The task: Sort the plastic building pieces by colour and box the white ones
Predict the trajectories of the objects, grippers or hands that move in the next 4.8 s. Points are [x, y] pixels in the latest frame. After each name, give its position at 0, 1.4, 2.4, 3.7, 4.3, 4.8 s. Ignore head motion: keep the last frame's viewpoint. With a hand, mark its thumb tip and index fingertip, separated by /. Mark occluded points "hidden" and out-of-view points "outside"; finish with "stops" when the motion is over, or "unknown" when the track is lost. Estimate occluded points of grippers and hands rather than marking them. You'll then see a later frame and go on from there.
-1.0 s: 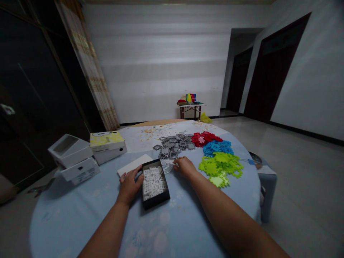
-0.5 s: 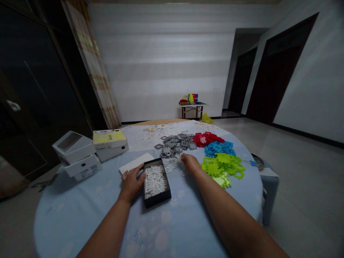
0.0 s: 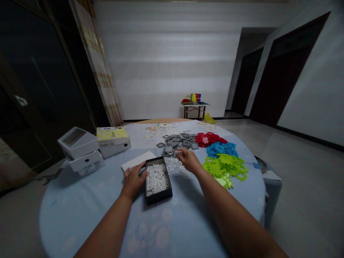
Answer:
right hand: [177, 156]/[174, 154] [183, 168]/[180, 163] [180, 169]/[176, 164] [178, 161]/[175, 158] [185, 182]/[182, 171] [186, 178]/[180, 174]

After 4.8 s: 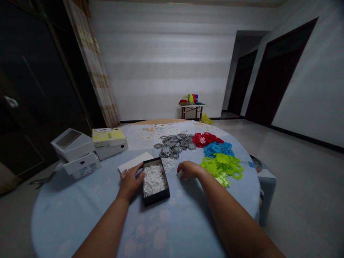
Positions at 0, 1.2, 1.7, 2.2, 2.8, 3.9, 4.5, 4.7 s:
small white plastic frame piece: hidden hidden [173, 179] [173, 179] [173, 179] [171, 160] hidden hidden
right hand: [183, 179]/[177, 174] [162, 165]/[159, 161] [173, 166]/[170, 166] [178, 167]/[174, 168] [171, 177]/[169, 167] [167, 162]/[168, 159] [176, 179]/[178, 173] [177, 185]/[178, 177]

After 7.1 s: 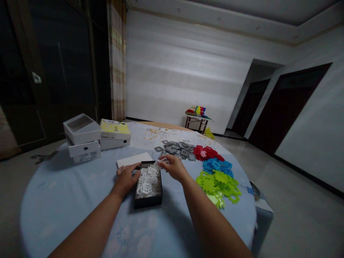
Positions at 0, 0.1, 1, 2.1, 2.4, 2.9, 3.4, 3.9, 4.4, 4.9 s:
black box: [149, 185] [149, 185] [149, 185] [148, 186] [158, 182] [161, 181] [164, 176] [166, 177] stops
white box lid: [134, 159] [134, 159] [134, 159] [136, 161] [136, 161] [139, 164] [157, 157] [166, 166] stops
white square plastic piece: [157, 163] [147, 186] hidden hidden hidden hidden hidden hidden hidden hidden
left hand: [139, 171]/[142, 165] [139, 171]/[142, 165] [139, 172]/[142, 165] [130, 170]/[127, 161] [128, 169]/[124, 159] [133, 170]/[125, 161] [150, 165]/[142, 153] [157, 173]/[152, 157] [158, 174]/[153, 162] [158, 174]/[153, 163]
right hand: [159, 165]/[159, 161] [156, 164]/[156, 158] [153, 186]/[150, 183] [157, 176]/[159, 167] [169, 175]/[171, 163] [179, 178]/[174, 169] [172, 179]/[171, 175] [186, 163]/[183, 162] [182, 167]/[180, 164] [181, 168]/[180, 163]

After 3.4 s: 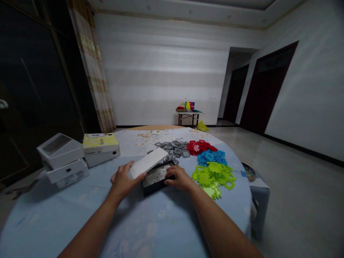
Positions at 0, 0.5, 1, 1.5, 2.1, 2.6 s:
white box lid: [148, 163] [159, 170] stops
left hand: [142, 172]/[133, 162] [151, 179]/[144, 164] [151, 179]/[146, 168] stops
right hand: [167, 182]/[165, 177] [179, 162]/[176, 161] [175, 167]/[174, 164] stops

